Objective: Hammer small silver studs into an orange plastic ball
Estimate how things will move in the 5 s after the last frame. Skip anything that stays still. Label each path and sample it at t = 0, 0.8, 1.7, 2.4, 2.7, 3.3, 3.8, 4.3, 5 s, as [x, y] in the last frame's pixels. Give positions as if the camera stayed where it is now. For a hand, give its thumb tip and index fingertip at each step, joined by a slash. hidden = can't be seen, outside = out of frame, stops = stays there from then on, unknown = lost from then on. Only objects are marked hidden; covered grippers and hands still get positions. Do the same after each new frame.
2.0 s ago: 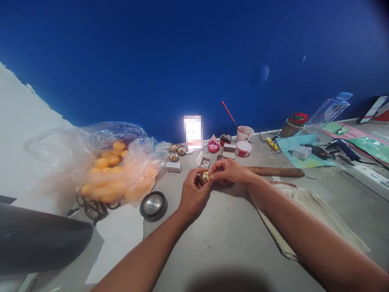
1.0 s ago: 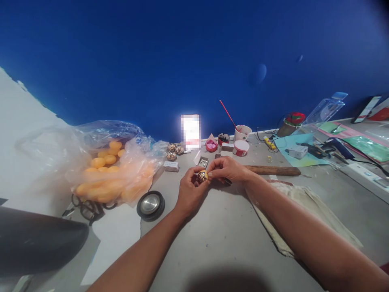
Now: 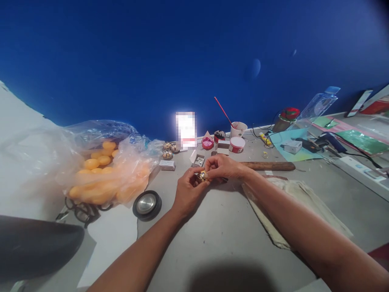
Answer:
left hand: [209, 181]/[205, 171] [204, 174]/[204, 170] [205, 172]/[202, 167] [201, 170]/[200, 167] [200, 171]/[201, 167] [200, 171]/[202, 170] [198, 172]/[202, 170] [194, 168]/[202, 169] [204, 171]/[201, 164]
right hand: [206, 178]/[209, 175] [204, 175]/[205, 173] [202, 175]/[197, 171] [201, 183]/[192, 171] [201, 185]/[192, 172] [203, 184]/[193, 176] [203, 186]/[195, 180] [203, 186]/[193, 178] [204, 179]/[194, 172]

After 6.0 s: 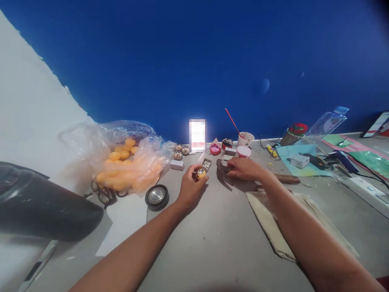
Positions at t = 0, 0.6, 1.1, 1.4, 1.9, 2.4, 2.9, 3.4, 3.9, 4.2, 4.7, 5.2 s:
claw hammer with wooden handle: [255, 174] [242, 168] [241, 166] [241, 165] [241, 166] [241, 165] [241, 162] [241, 164] [239, 163] [239, 164] [242, 161] [244, 164]
left hand: [207, 177]/[203, 168] [207, 178]/[206, 169] [208, 179]/[208, 171] [208, 179]/[208, 172] [209, 180]/[209, 174] [209, 180]/[209, 175] [209, 180]/[208, 171] [210, 180]/[208, 172] [209, 180]/[206, 170] [208, 180]/[206, 170] stops
right hand: [228, 172]/[230, 171] [214, 169]/[212, 165] [213, 169]/[210, 166] [214, 168]/[210, 165] [214, 169]/[210, 166] [214, 168]/[212, 167] stops

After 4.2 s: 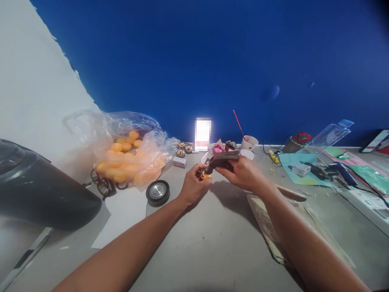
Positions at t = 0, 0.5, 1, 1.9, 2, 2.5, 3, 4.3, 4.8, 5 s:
claw hammer with wooden handle: [244, 166] [248, 163] [250, 167] [248, 164] [247, 166] [251, 163] [248, 168] [250, 165] [271, 173] [267, 172]
left hand: [211, 180]/[209, 171] [213, 181]/[211, 172] [212, 181]/[211, 173] [212, 181]/[211, 173] [212, 181]/[211, 173] [211, 182]/[211, 171] [211, 183]/[211, 171] [217, 181]/[213, 178] [212, 180]/[211, 173] [210, 181]/[211, 172]
right hand: [220, 167]/[217, 166] [221, 166]/[217, 165] [221, 167]/[219, 166] [221, 166]/[218, 166] [221, 165]/[218, 165] [223, 163]/[221, 161] [221, 165]/[221, 166] [221, 167]/[218, 165] [229, 168]/[228, 164] [231, 174]/[229, 169]

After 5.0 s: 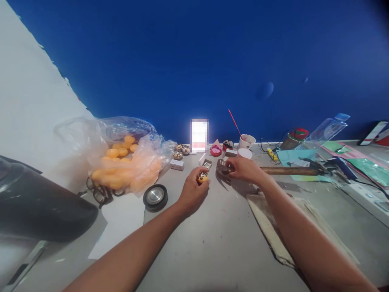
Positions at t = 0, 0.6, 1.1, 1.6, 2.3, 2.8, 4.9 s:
orange ball with silver studs: [202, 178] [207, 176] [209, 173] [209, 174] [205, 175] [207, 173] hidden
claw hammer with wooden handle: [265, 170] [257, 177] stops
left hand: [208, 182]/[209, 174] [214, 179]/[207, 167] [208, 172]/[208, 168] [207, 169]/[207, 173] [205, 168]/[208, 172] [210, 173]/[207, 168] unknown
right hand: [230, 174]/[227, 169] [212, 182]/[203, 173] [208, 179]/[201, 168] [204, 182]/[202, 170] [205, 181]/[201, 170] [206, 179]/[204, 171] [207, 162]/[206, 162]

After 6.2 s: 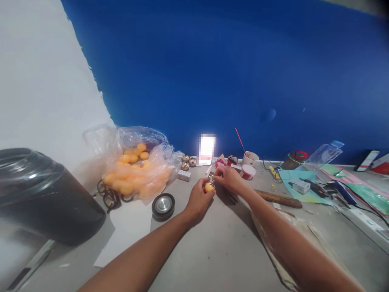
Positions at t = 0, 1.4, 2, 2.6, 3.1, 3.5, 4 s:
left hand: [215, 192]/[212, 180] [213, 184]/[214, 178] [214, 184]/[213, 180] [217, 185]/[214, 181] stops
right hand: [215, 177]/[216, 179] [225, 182]/[224, 182] [222, 185]/[222, 186] stops

